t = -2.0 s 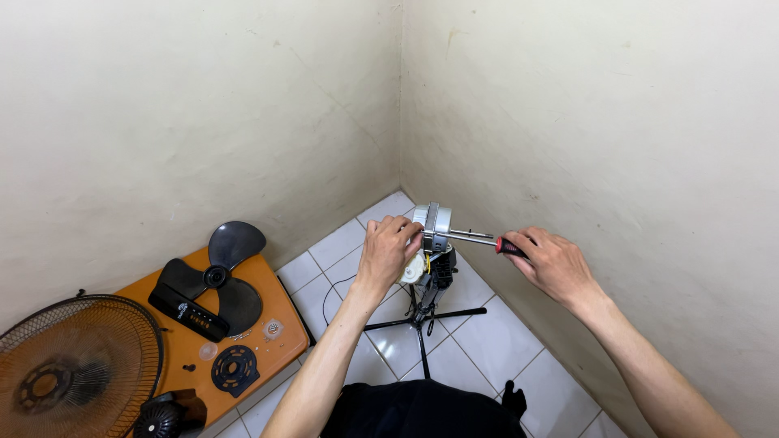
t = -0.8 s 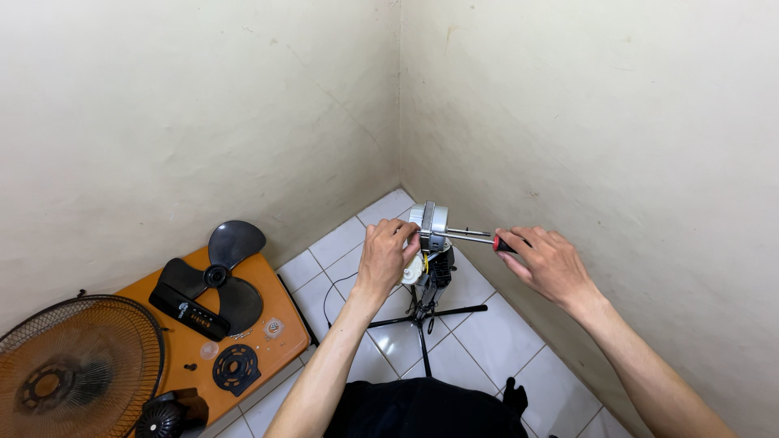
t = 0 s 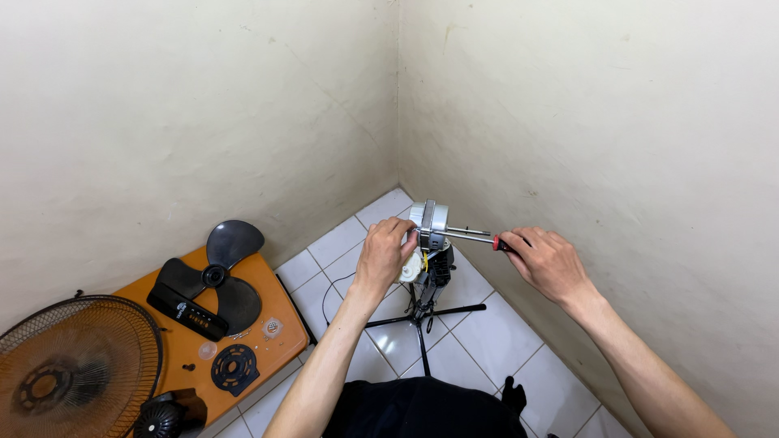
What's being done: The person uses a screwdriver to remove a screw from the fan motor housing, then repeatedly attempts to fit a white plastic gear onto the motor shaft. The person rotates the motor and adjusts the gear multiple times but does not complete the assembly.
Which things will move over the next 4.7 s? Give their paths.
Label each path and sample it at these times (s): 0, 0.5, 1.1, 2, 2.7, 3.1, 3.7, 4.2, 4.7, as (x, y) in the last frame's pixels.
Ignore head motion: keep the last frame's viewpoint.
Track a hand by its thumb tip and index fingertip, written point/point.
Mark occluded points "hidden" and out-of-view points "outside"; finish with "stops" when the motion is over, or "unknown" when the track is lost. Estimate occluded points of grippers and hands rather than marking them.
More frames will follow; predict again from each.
red and black handled screwdriver: (497, 243) (503, 246) (504, 250) (449, 232) (462, 235) (469, 239) (488, 271) (485, 275) (412, 295)
small metal screw: hidden hidden hidden hidden (440, 234) (447, 236) (449, 268) (442, 274) (375, 304)
left hand: (417, 235)/(413, 227) (420, 235)/(413, 227) (439, 236)/(432, 232) (435, 240)/(431, 232) (435, 241)/(431, 230) (441, 246)/(441, 234) (443, 266)/(440, 240) (415, 277)/(408, 245) (358, 320)/(349, 279)
right hand: (509, 254)/(505, 237) (515, 254)/(514, 239) (513, 260)/(513, 242) (445, 238)/(440, 223) (452, 240)/(453, 233) (456, 244)/(457, 237) (458, 276)/(454, 273) (452, 279)/(450, 276) (386, 309)/(385, 304)

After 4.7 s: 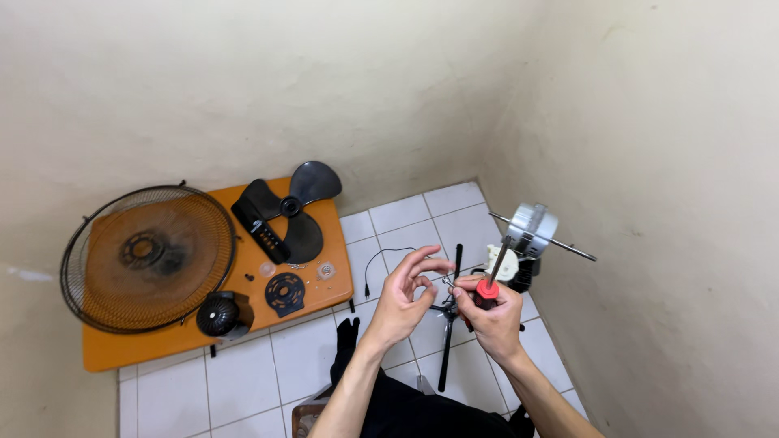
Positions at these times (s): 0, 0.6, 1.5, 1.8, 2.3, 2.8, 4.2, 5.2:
red and black handled screwdriver: (488, 287) (410, 272) (444, 241) (466, 280) (594, 229) (622, 274) (579, 254) (611, 259)
silver fan motor: (532, 230) (532, 230) (532, 230) (532, 230) (496, 211) (551, 265) (549, 254) (548, 257)
white plastic gearbox: (503, 262) (503, 262) (503, 262) (503, 262) (503, 262) (503, 262) (536, 295) (558, 312)
small metal screw: (448, 282) (391, 281) hidden hidden hidden hidden hidden hidden
left hand: (436, 290)/(439, 249) (365, 289)/(356, 271) (398, 271)/(376, 241) (422, 249)/(413, 225) (477, 202)/(477, 184) (550, 274)/(538, 235) (536, 257)/(538, 226) (551, 242)/(540, 241)
right hand: (459, 291)/(458, 286) (397, 284)/(396, 283) (433, 247)/(434, 243) (449, 292)/(448, 282) (568, 220)/(566, 222) (595, 270)/(607, 257) (560, 283)/(569, 232) (587, 271)/(585, 257)

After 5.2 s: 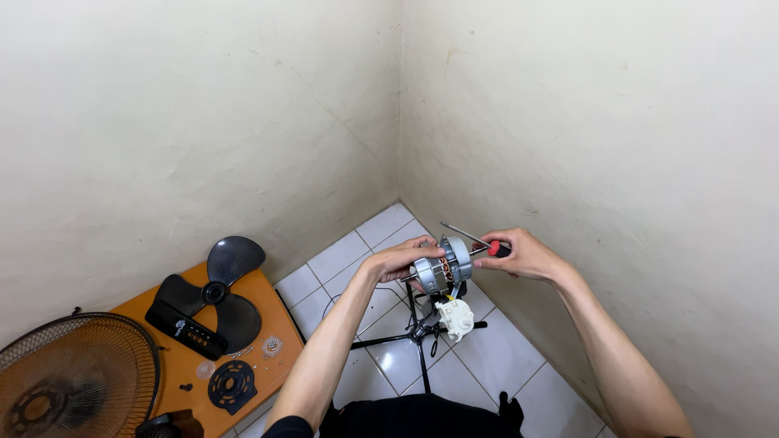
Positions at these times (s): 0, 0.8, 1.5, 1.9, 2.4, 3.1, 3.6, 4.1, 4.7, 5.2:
red and black handled screwdriver: (493, 248) (477, 270) (466, 267) (456, 267) (464, 273) (467, 267) (467, 265) (471, 291) (472, 347) (466, 336)
silver fan motor: (443, 265) (435, 283) (430, 288) (423, 297) (429, 302) (431, 301) (431, 301) (429, 320) (423, 353) (420, 350)
white plastic gearbox: (455, 318) (464, 328) (469, 325) (461, 330) (474, 333) (476, 329) (476, 324) (477, 346) (464, 382) (462, 364)
left hand: (441, 251)/(439, 250) (439, 267)/(443, 281) (431, 273)/(436, 287) (424, 282)/(429, 293) (428, 287)/(437, 298) (429, 291)/(438, 302) (428, 291)/(437, 302) (433, 297)/(442, 310) (424, 335)/(428, 345) (421, 330)/(431, 339)
right hand: (477, 267)/(476, 252) (455, 284)/(458, 251) (448, 273)/(455, 253) (435, 273)/(449, 263) (439, 278)/(452, 268) (442, 273)/(454, 266) (443, 271)/(451, 261) (446, 292)/(453, 281) (446, 346)/(451, 315) (444, 330)/(450, 302)

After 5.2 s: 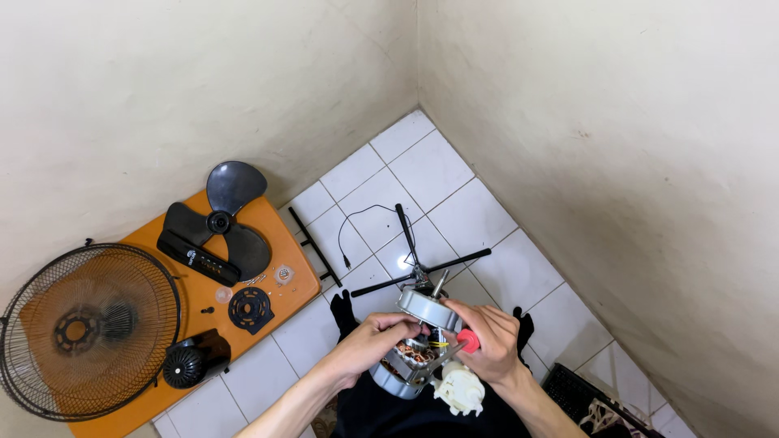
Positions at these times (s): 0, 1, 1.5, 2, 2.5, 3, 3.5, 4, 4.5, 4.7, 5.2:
red and black handled screwdriver: (467, 341) (473, 315) (467, 315) (467, 311) (485, 300) (492, 301) (491, 301) (534, 303) (528, 269) (520, 261) (523, 257)
silver fan motor: (415, 347) (415, 326) (411, 327) (422, 306) (435, 302) (445, 305) (436, 300) (462, 275) (468, 246) (461, 247) (468, 234)
white plastic gearbox: (460, 389) (457, 374) (454, 375) (460, 364) (477, 360) (488, 358) (479, 354) (509, 342) (507, 312) (498, 307) (503, 298)
left hand: (416, 327)/(428, 334) (409, 299)/(426, 313) (404, 309)/(422, 319) (402, 308)/(398, 280) (422, 350)/(415, 258) (438, 343)/(439, 280) (431, 337)/(428, 276) (466, 307)/(446, 246) (468, 280)/(457, 222) (464, 278)/(453, 218) (469, 265)/(423, 210)
right hand: (442, 329)/(449, 301) (448, 330)/(439, 288) (437, 348)/(436, 287) (438, 352)/(444, 275) (457, 341)/(463, 269) (464, 336)/(464, 279) (459, 330)/(466, 272) (497, 323)/(501, 266) (494, 272)/(505, 241) (484, 266)/(495, 241) (490, 257)/(504, 234)

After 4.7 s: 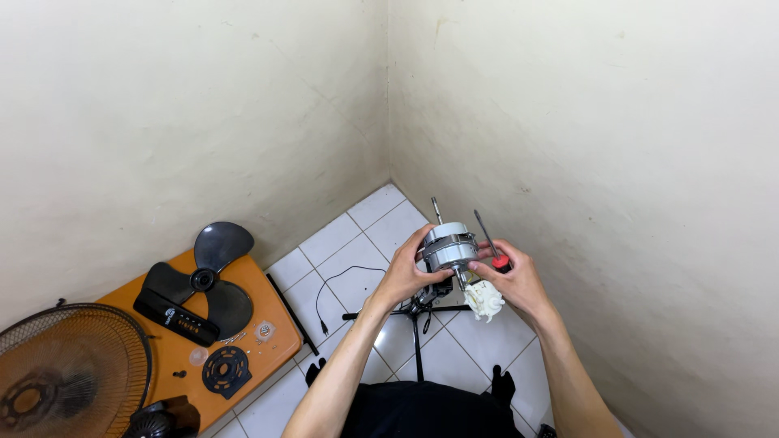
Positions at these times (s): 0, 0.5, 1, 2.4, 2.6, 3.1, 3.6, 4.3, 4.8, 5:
white plastic gearbox: (483, 299) (487, 293) (477, 291) (478, 299) (479, 300) (472, 295) (467, 289) (467, 294) stops
left hand: (453, 273)/(441, 224) (457, 264)/(416, 221) (452, 255)/(429, 233) (448, 267)/(431, 245) (449, 268)/(432, 247) (445, 267)/(428, 245) (444, 258)/(429, 231) stops
right hand: (469, 264)/(477, 245) (474, 257)/(484, 239) (474, 255)/(476, 241) (472, 263)/(479, 243) (468, 263)/(482, 235) (462, 265)/(476, 234) (465, 257)/(475, 233) (465, 254)/(477, 226) (465, 258)/(482, 234) (466, 259)/(488, 231)

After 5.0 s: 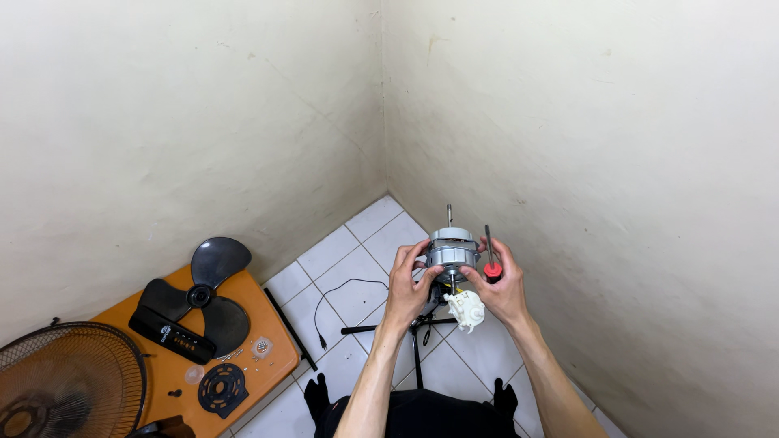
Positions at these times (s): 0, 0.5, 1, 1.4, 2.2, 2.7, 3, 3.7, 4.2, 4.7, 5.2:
red and black handled screwdriver: (492, 268) (494, 271) (497, 267) (501, 251) (482, 245) (467, 229) (466, 230) (464, 247) (463, 251) (476, 257) (479, 261)
silver fan motor: (453, 252) (454, 249) (455, 248) (454, 248) (451, 253) (443, 256) (442, 260) (443, 267) (440, 270) (446, 275) (449, 277)
white plastic gearbox: (466, 309) (468, 308) (472, 304) (467, 302) (452, 304) (451, 308) (447, 316) (441, 329) (440, 329) (453, 334) (454, 335)
left hand: (444, 269)/(430, 240) (447, 267)/(436, 236) (446, 264)/(430, 248) (443, 259)/(413, 244) (431, 252)/(417, 239) (448, 253)/(426, 243) (445, 259)/(421, 250) (463, 286)/(418, 257) (461, 286)/(417, 256) (459, 285)/(420, 268) (458, 276)/(418, 270)
right hand: (464, 269)/(485, 241) (466, 267)/(482, 249) (466, 266)/(483, 248) (474, 255)/(481, 235) (460, 251)/(459, 238) (444, 237)/(442, 216) (441, 242)/(436, 235) (443, 256)/(438, 253) (441, 261)/(433, 247) (457, 269)/(444, 256) (457, 275)/(448, 258)

